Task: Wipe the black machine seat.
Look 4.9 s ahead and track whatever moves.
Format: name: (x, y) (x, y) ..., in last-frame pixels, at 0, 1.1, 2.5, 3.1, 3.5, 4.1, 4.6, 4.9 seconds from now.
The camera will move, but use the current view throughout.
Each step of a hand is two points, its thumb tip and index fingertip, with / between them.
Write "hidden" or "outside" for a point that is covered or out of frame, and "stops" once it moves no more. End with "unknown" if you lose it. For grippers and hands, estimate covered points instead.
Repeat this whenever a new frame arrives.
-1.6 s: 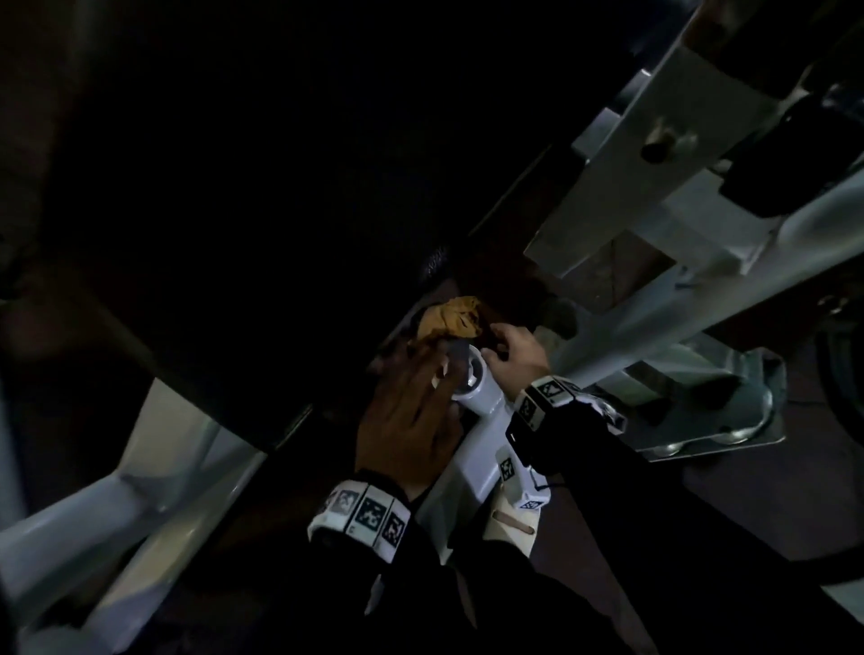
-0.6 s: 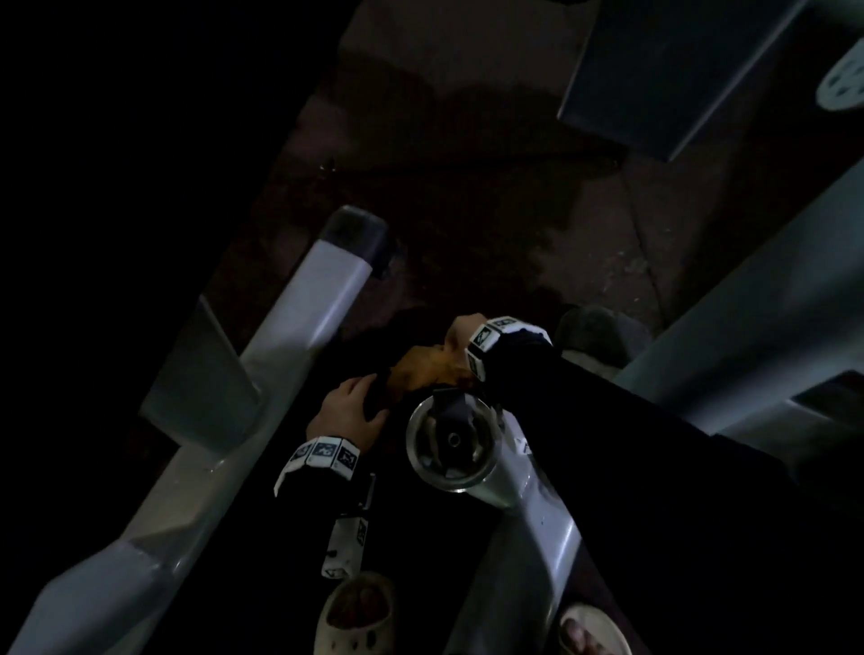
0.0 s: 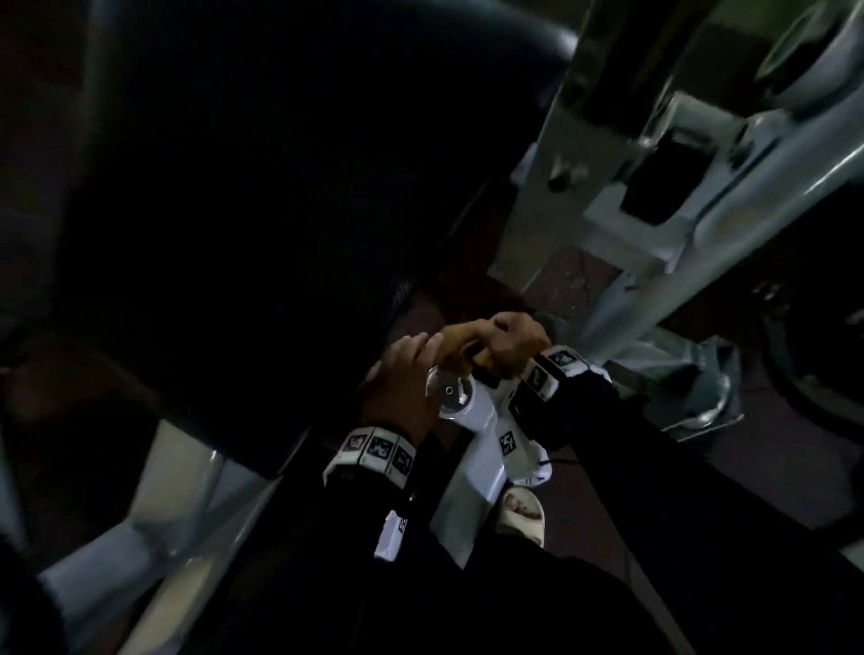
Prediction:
yellow-brown cleaning cloth: (463, 342) (440, 296) (406, 335) (387, 365) (375, 385) (359, 409) (455, 312) (599, 384)
left hand: (438, 376)/(436, 331) (362, 330)/(337, 259) (331, 365)/(313, 253) (278, 404)/(303, 265) (279, 405)/(304, 263) (281, 402)/(305, 262) (329, 369)/(321, 284) (375, 439)/(377, 339)
right hand: (475, 327)/(477, 337) (436, 307)/(472, 267) (402, 328)/(426, 314) (388, 357)/(400, 342) (362, 363)/(390, 365) (364, 391)/(360, 386) (443, 305)/(457, 265) (576, 419)/(575, 311)

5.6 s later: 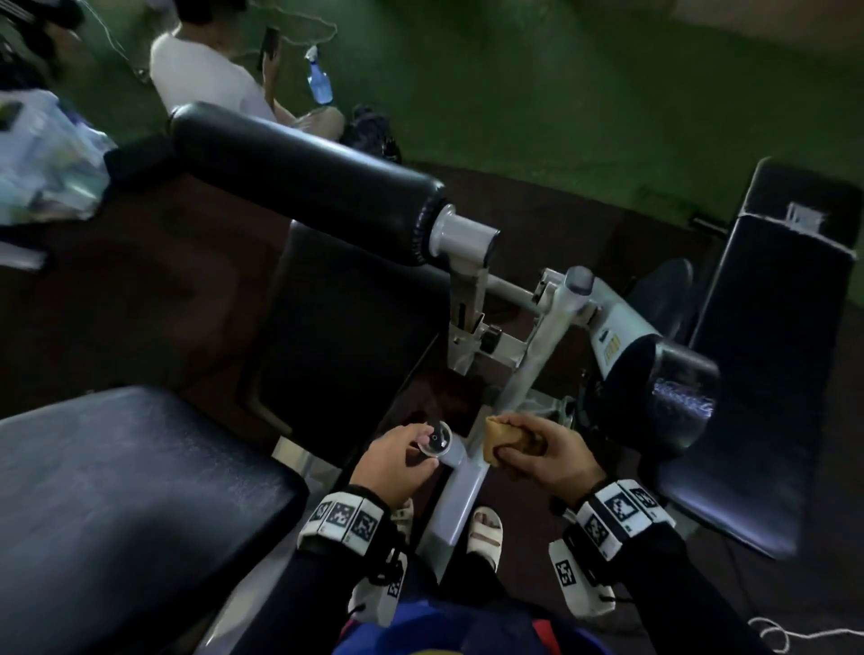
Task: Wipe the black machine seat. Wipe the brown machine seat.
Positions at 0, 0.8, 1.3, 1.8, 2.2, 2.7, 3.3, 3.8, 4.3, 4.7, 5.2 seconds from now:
yellow-brown cleaning cloth: (505, 439) (436, 468) outside outside outside outside hidden hidden hidden hidden hidden
left hand: (434, 460)/(434, 430) (382, 514)/(370, 482) outside outside outside outside outside unknown
right hand: (502, 456)/(498, 422) (435, 486)/(417, 456) outside outside outside outside unknown

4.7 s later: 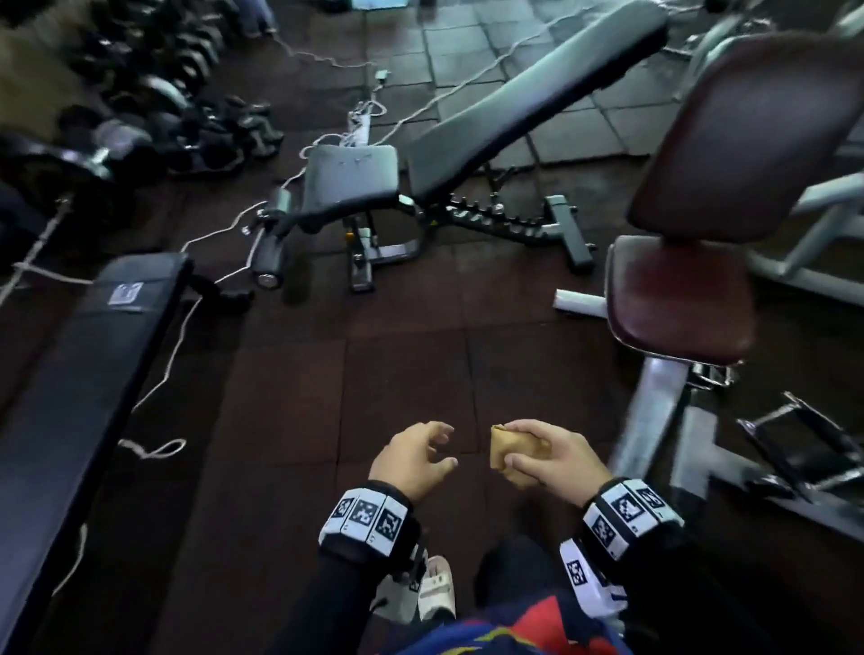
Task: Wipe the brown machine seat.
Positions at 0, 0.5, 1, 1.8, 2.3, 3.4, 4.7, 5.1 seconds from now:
yellow-brown cleaning cloth: (514, 450) (613, 332) (684, 269) (733, 317) (733, 319) (751, 322) (692, 329) (685, 287)
left hand: (455, 461)/(454, 433) (565, 324)/(569, 308) (644, 250)/(653, 243) (666, 284)/(677, 279) (662, 293)/(676, 276) (662, 294)/(674, 280) (649, 280)/(664, 270) (637, 271)/(649, 259)
right hand: (508, 466)/(501, 434) (602, 340)/(605, 317) (671, 273)/(681, 256) (735, 314)/(750, 321) (712, 322)/(722, 316) (740, 324)/(758, 322) (673, 334)/(683, 325) (667, 293)/(673, 282)

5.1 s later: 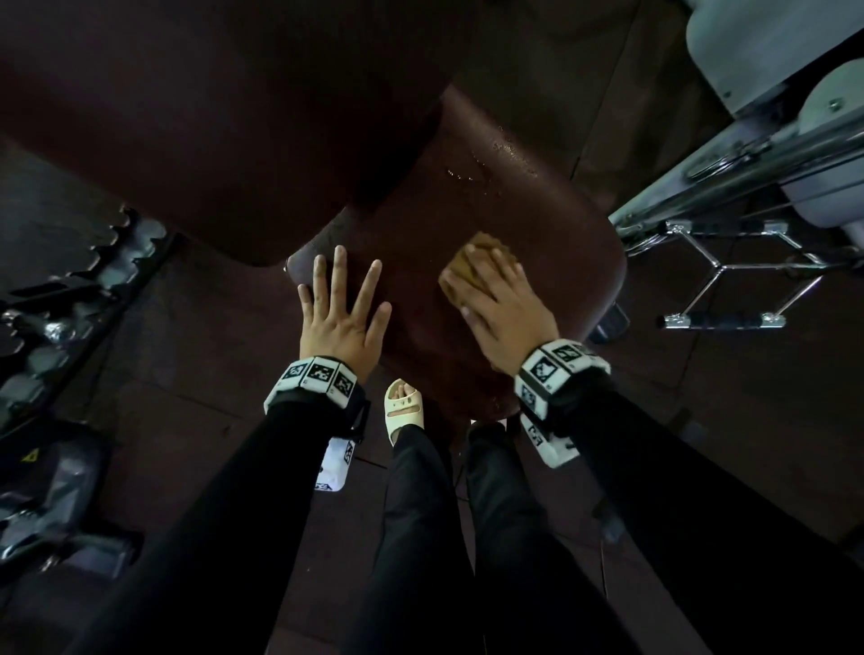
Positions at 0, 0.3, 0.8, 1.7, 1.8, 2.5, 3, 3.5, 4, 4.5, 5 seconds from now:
yellow-brown cleaning cloth: (474, 269) (438, 377) (480, 297) (442, 311) (440, 350) (480, 258) (433, 168) (507, 194) (450, 120) (432, 185) (484, 171)
left hand: (385, 307)/(372, 261) (380, 303)/(370, 259) (384, 304)/(372, 260) (385, 303)/(372, 258) (385, 302)/(375, 258) (407, 275)/(371, 229) stops
right hand: (468, 310)/(449, 274) (460, 428)/(419, 401) (475, 337)/(454, 302) (445, 359)/(413, 326) (456, 396)/(417, 367) (478, 298)/(462, 252) (439, 223)/(416, 173) (514, 249)/(496, 207) (453, 162)/(430, 117) (447, 240)/(411, 194) (477, 229)/(466, 175)

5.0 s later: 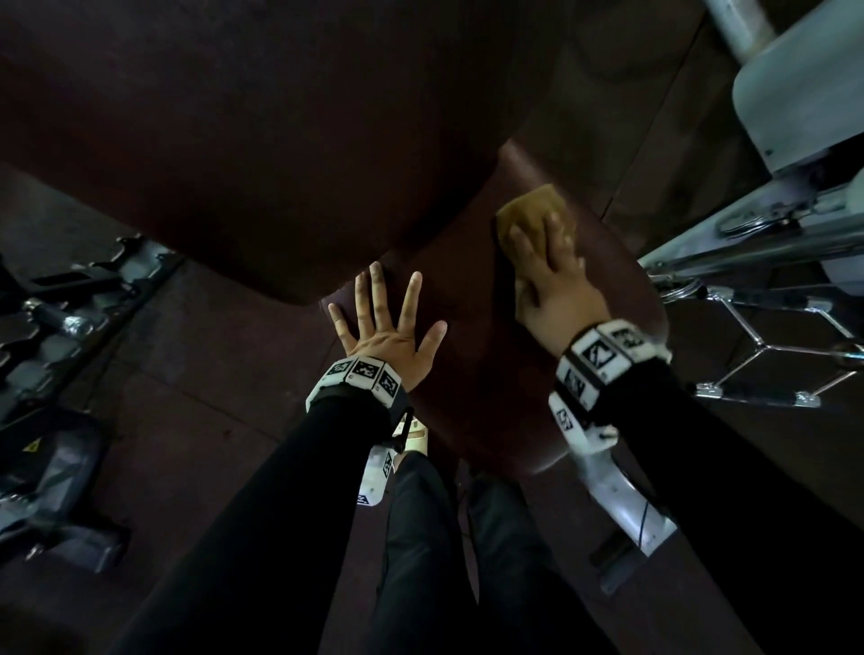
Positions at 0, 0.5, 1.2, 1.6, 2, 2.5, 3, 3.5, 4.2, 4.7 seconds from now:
yellow-brown cleaning cloth: (535, 226) (478, 298) (370, 316) (438, 289) (361, 311) (409, 277) (440, 325) (510, 323) (562, 209) (545, 167)
left hand: (444, 320)/(416, 270) (508, 331)/(461, 273) (421, 336)/(375, 299) (487, 326)/(452, 285) (406, 327)/(363, 293) (440, 300)/(407, 256) (504, 358)/(460, 317) (441, 305)/(422, 257) (455, 304)/(430, 258) (453, 303)/(426, 256)
right hand: (521, 283)/(515, 228) (578, 311)/(650, 283) (572, 309)/(644, 286) (572, 309)/(644, 284) (572, 310)/(645, 285) (572, 309)/(644, 284) (571, 309)/(642, 285) (576, 305)/(627, 271) (567, 208)/(554, 181) (541, 176)/(526, 147)

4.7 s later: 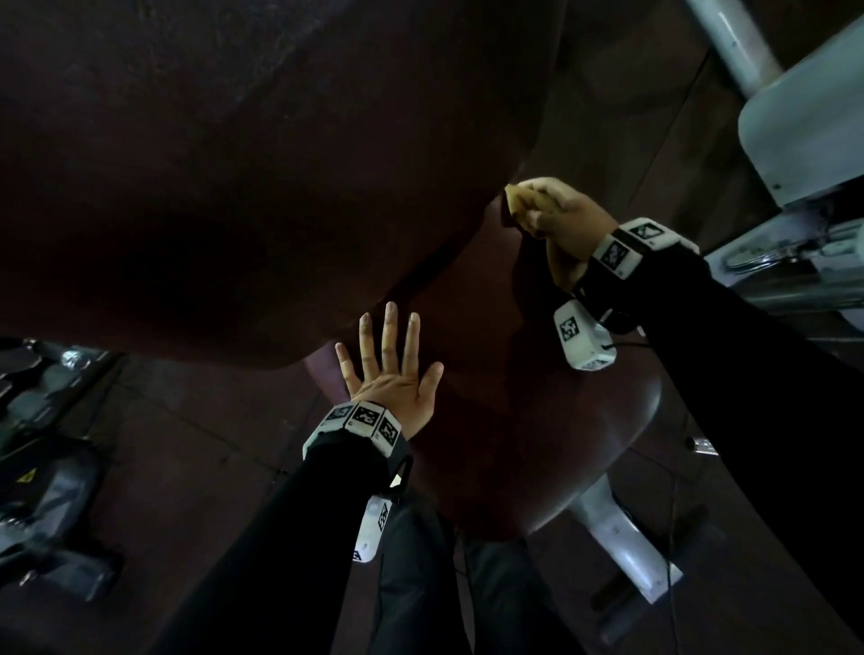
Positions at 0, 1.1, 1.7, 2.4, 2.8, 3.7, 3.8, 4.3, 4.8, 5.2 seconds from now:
yellow-brown cleaning cloth: (535, 220) (582, 266) (645, 341) (622, 439) (597, 469) (558, 526) (571, 519) (503, 474) (506, 438) (452, 509)
left hand: (438, 359)/(410, 312) (436, 360)/(412, 314) (435, 359)/(413, 312) (443, 361)/(419, 312) (441, 366)/(415, 323) (441, 362)/(414, 312) (440, 363)/(413, 311) (432, 390)/(403, 342) (532, 467)/(497, 429) (466, 510)/(415, 509)
right hand: (530, 230)/(515, 201) (560, 265)/(553, 241) (632, 327)/(622, 308) (617, 425)/(663, 403) (598, 453)/(643, 435) (552, 510)/(592, 485) (565, 508)/(613, 482) (531, 487)/(540, 441) (557, 413)/(581, 358) (554, 413)/(578, 357)

